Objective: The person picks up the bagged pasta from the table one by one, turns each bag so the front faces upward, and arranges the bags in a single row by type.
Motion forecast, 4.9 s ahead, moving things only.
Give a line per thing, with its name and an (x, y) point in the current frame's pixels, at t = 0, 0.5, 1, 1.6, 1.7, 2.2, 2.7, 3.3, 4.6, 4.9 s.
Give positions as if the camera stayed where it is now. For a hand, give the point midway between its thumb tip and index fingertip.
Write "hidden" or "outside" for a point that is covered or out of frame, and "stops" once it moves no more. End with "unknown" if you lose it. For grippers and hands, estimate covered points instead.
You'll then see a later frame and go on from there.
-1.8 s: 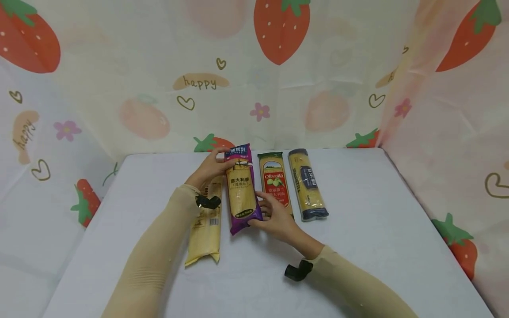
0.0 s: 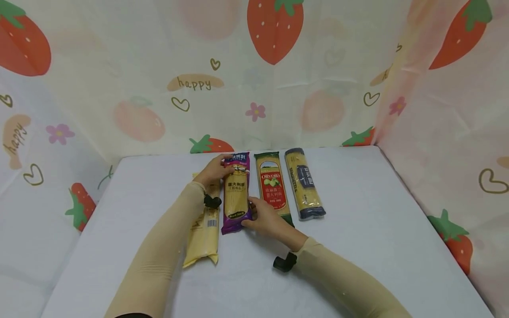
left hand: (232, 161) (232, 162) (227, 162) (209, 164) (206, 166) (205, 172) (207, 175) (207, 177) (204, 173) (205, 170)
right hand: (241, 206) (243, 206) (242, 207) (234, 212) (231, 214) (215, 225) (208, 230) (205, 233) (207, 230) (212, 227)

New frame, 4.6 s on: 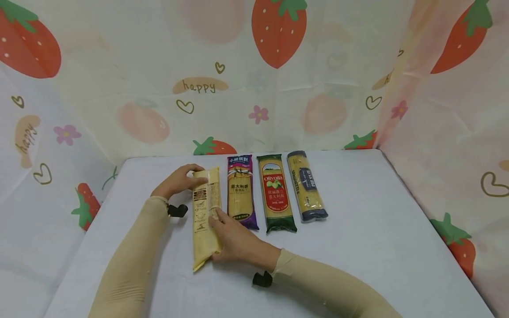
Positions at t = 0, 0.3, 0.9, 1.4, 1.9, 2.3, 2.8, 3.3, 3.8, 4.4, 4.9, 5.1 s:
yellow spaghetti bag: (207, 216) (210, 213) (219, 208) (224, 204) (226, 200) (225, 197) (226, 193) (228, 190) (232, 189) (229, 187) (221, 190) (218, 190)
left hand: (207, 174) (208, 171) (211, 166) (207, 160) (212, 163) (214, 158) (215, 156) (214, 154) (213, 156) (209, 156) (204, 159) (201, 159)
right hand: (210, 231) (215, 228) (227, 224) (235, 219) (235, 216) (234, 215) (234, 211) (236, 207) (241, 204) (237, 203) (231, 205) (231, 207)

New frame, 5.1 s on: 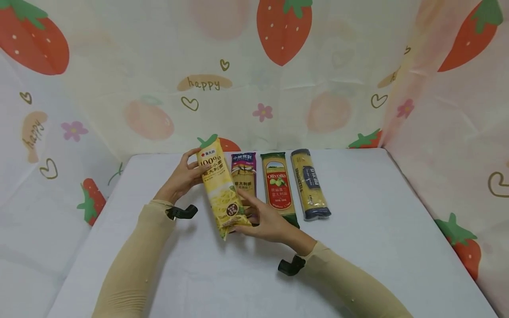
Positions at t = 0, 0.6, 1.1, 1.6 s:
yellow spaghetti bag: (221, 187) (215, 187) (210, 190) (207, 192)
right hand: (234, 204) (223, 203) (216, 204) (214, 206)

